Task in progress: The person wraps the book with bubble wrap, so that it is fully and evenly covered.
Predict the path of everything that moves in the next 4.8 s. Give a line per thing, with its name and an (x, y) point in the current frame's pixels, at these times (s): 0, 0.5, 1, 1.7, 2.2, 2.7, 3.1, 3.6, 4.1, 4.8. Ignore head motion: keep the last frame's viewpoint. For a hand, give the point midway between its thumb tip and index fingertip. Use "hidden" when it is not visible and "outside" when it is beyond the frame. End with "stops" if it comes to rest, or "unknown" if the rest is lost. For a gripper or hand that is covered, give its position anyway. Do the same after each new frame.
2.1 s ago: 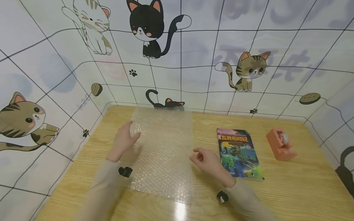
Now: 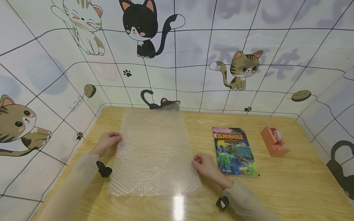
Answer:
clear bubble wrap sheet: (155, 150) (158, 151) (163, 153) (169, 154) stops
left hand: (124, 136) (124, 144) (126, 154) (135, 166) (138, 171) (141, 177) (152, 170) (180, 140) (204, 128) (219, 129)
right hand: (195, 162) (201, 153) (205, 145) (209, 135) (210, 132) (218, 130) (230, 131) (241, 136) (248, 141) (249, 142)

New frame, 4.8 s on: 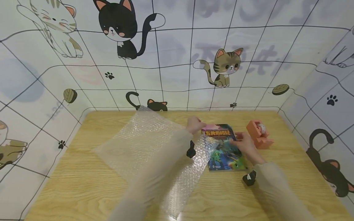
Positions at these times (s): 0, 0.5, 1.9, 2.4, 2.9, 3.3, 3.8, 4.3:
colorful paperback book: (223, 146) (224, 146) (230, 144) (242, 142) (232, 137) (214, 134) (189, 135) (169, 144)
left hand: (206, 126) (207, 124) (221, 119) (230, 113) (218, 110) (198, 108) (173, 110) (153, 122)
right hand: (235, 138) (234, 138) (248, 139) (258, 135) (251, 130) (231, 126) (205, 125) (185, 134)

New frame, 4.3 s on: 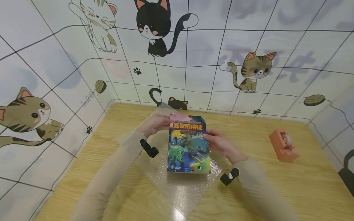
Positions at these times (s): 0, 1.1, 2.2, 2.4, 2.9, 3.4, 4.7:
clear bubble wrap sheet: (178, 153) (178, 153) (178, 153) (179, 153) (188, 152) (196, 152) (200, 153)
colorful paperback book: (189, 143) (179, 153) (179, 154) (180, 154) (189, 154) (197, 153) (201, 153)
left hand: (174, 120) (166, 134) (166, 144) (167, 144) (176, 143) (185, 143) (190, 145)
right hand: (205, 135) (195, 144) (195, 146) (196, 146) (206, 146) (215, 148) (213, 168)

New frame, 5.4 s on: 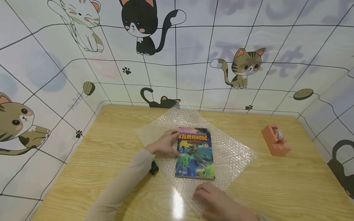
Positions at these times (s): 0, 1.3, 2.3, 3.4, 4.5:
right hand: (199, 206) (199, 160) (200, 154) (200, 114) (198, 131)

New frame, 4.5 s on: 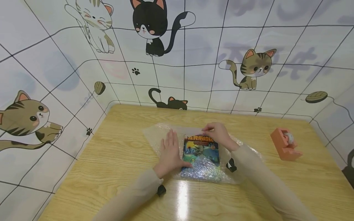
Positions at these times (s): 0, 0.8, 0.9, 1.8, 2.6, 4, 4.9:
clear bubble wrap sheet: (200, 153) (200, 153) (200, 153) (201, 153) (201, 154) (191, 153) (191, 153)
left hand: (186, 148) (193, 154) (193, 155) (194, 156) (194, 156) (193, 156) (196, 154)
right hand: (205, 132) (205, 141) (205, 141) (234, 137) (252, 150) (202, 142) (199, 152)

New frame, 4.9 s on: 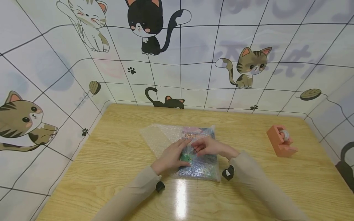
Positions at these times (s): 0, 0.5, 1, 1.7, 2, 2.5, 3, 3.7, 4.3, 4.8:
clear bubble wrap sheet: (188, 152) (187, 151) (188, 151) (187, 151) (187, 151) (189, 151) (194, 151) (198, 152) stops
left hand: (193, 153) (192, 157) (193, 157) (169, 136) (144, 131) (149, 129) (170, 120) (206, 126) (209, 131) (210, 136)
right hand: (196, 150) (199, 149) (206, 150) unknown

